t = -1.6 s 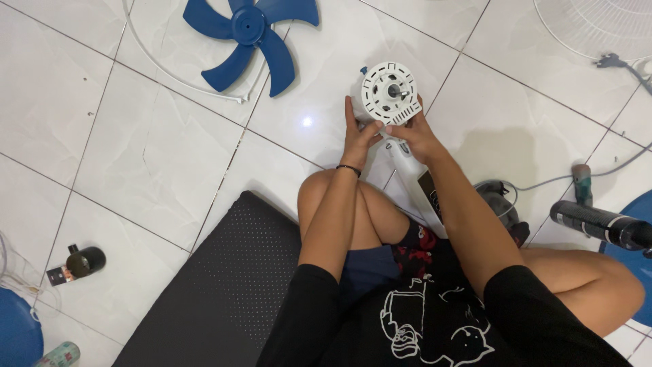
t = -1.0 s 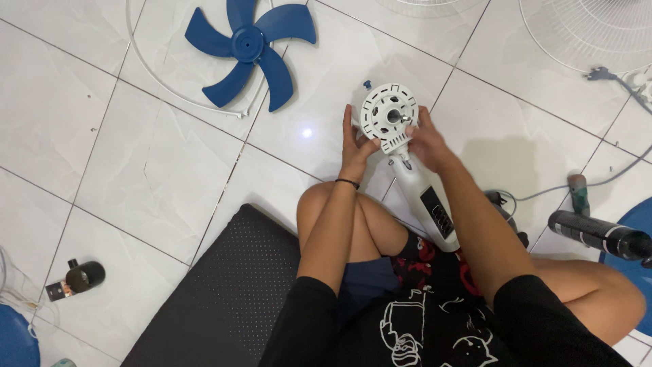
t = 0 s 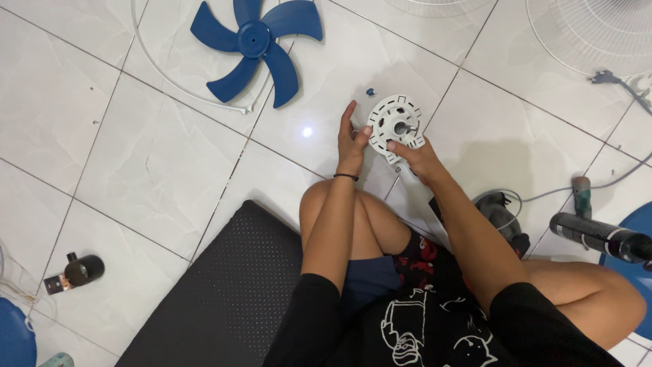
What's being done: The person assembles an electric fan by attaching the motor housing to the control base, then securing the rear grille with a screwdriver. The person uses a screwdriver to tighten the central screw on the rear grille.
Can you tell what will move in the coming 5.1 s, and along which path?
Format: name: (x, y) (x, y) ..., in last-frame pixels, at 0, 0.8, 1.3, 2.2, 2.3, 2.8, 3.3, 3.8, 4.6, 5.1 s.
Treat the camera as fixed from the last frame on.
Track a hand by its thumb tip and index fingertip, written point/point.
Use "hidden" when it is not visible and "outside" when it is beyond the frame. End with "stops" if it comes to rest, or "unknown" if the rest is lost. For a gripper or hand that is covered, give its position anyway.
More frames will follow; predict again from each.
white fan motor housing with control column: (397, 137) (392, 136) (383, 147) (397, 141) (398, 142) (396, 139) (390, 133) (392, 130) (453, 139) (463, 136)
left hand: (370, 128)/(354, 101) (362, 123)/(358, 107) (367, 138)/(358, 114) (374, 150)/(338, 122) (382, 159)/(339, 132) (405, 152)/(362, 120) (394, 142)/(382, 133) (396, 138)/(388, 126) (455, 165)/(405, 116) (461, 157)/(431, 119)
right hand: (390, 145)/(390, 133) (384, 167)/(391, 135) (387, 171)/(402, 131) (392, 166)/(400, 158) (393, 165)/(401, 156) (393, 163)/(401, 159) (391, 162)/(397, 158) (394, 162)/(406, 151) (493, 127)/(489, 84) (505, 122)/(517, 91)

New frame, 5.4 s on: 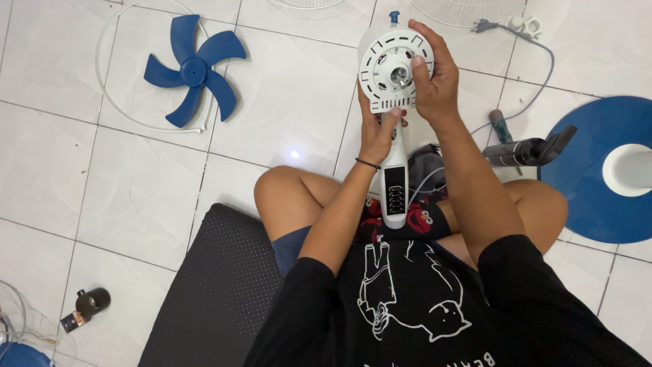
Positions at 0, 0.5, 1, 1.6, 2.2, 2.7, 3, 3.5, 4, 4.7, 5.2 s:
white fan motor housing with control column: (393, 88) (394, 86) (394, 86) (393, 88) (395, 87) (395, 87) (394, 89) (367, 100) (369, 110) (361, 111) (372, 101)
black spray bottle: (524, 153) (524, 153) (524, 153) (524, 153) (524, 153) (524, 153) (524, 153) (524, 153) (524, 153) (541, 168) (651, 168)
left hand: (397, 109)/(360, 77) (385, 100)/(363, 79) (389, 99)/(367, 78) (391, 100)/(364, 79) (394, 100)/(364, 78) (395, 101)/(365, 81) (395, 102)/(371, 83) (386, 111)/(345, 101) (397, 131)/(356, 105) (385, 131)/(355, 107) (394, 125)/(365, 98)
right hand: (415, 57)/(417, 27) (413, 56)/(414, 26) (412, 56)/(414, 27) (411, 58)/(412, 30) (413, 60)/(415, 31) (416, 57)/(417, 27) (415, 61)/(415, 29) (429, 131)/(433, 112) (509, 184)/(499, 171) (509, 185)/(532, 159) (610, 177)/(649, 166)

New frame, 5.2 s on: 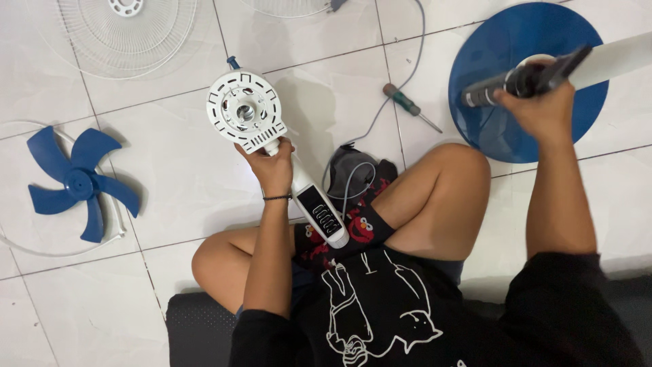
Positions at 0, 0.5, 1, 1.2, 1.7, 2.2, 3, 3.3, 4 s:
white fan motor housing with control column: (253, 126) (248, 127) (255, 125) (257, 127) (256, 128) (257, 126) (264, 125) (267, 124) (276, 117)
black spray bottle: (514, 85) (485, 4) (472, 1) stops
gray power cord with plug: (421, 49) (421, 49) (421, 49) (421, 49) (398, 18) (390, 41) stops
left hand: (285, 139)/(246, 126) (280, 137)/(241, 126) (286, 137)/(249, 126) (286, 137)/(250, 126) (285, 138)/(253, 126) (286, 139)/(249, 125) (291, 138)/(250, 124) (293, 138)/(250, 126) (299, 132)/(252, 121)
right hand: (498, 96)/(525, 72) (470, 19)/outside (407, 89)/(415, 79) (402, 56)/(411, 37) (401, 33)/(396, 28) (419, 33)/(410, 24) (418, 68)/(420, 62) (413, 65)/(416, 64) (403, 56)/(407, 47)

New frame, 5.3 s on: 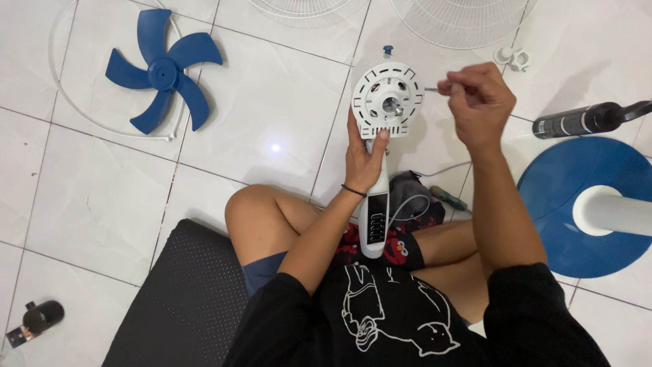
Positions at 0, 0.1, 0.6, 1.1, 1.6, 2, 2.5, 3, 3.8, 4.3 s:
white fan motor housing with control column: (386, 117) (387, 117) (386, 114) (383, 113) (379, 113) (378, 113) stops
small metal screw: hidden hidden (407, 75) (391, 82) (389, 78) (386, 79) (382, 79) (379, 77) stops
left hand: (384, 133)/(354, 105) (385, 132)/(351, 104) (386, 129)/(347, 102) (403, 141)/(342, 106) (401, 133)/(338, 102) (400, 132)/(338, 102) (400, 130)/(337, 101) (401, 129)/(339, 101) (400, 128)/(338, 102) (402, 133)/(336, 106)
right hand: (452, 86)/(450, 79) (438, 81)/(434, 72) (414, 81)/(412, 73) (399, 82)/(398, 80) (397, 77)/(397, 76) (396, 81)/(395, 81) (395, 82)/(393, 80) (392, 77)/(391, 77) (385, 75)/(385, 65) (381, 73)/(382, 65)

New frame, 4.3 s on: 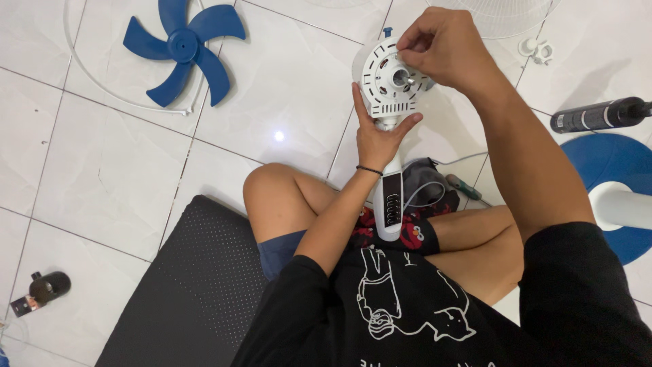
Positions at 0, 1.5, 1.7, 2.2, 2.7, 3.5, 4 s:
green-handled screwdriver: (470, 191) (470, 191) (470, 191) (470, 191) (470, 191) (463, 180) (525, 77)
left hand: (417, 118)/(351, 87) (409, 111)/(353, 83) (409, 111)/(353, 83) (407, 111)/(352, 84) stops
right hand: (402, 54)/(404, 45) (407, 58)/(408, 56) (406, 57)/(415, 53) (405, 62)/(410, 57) (412, 60)/(416, 53) (464, 184)/(464, 176) (546, 98)/(574, 83)

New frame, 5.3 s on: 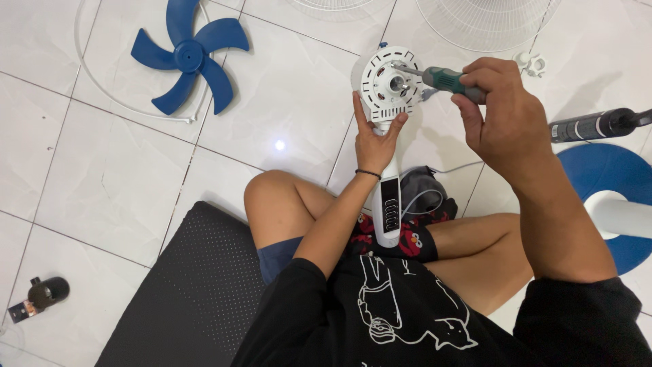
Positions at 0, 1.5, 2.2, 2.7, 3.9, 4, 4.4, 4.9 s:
green-handled screwdriver: (440, 79) (428, 67) stops
right hand: (455, 96)/(473, 75) (437, 92)/(453, 75) (441, 82)/(452, 64) (439, 80)/(454, 63) (452, 86)/(460, 57) (449, 77)/(455, 53) (458, 73)/(451, 58) (444, 74)/(453, 53)

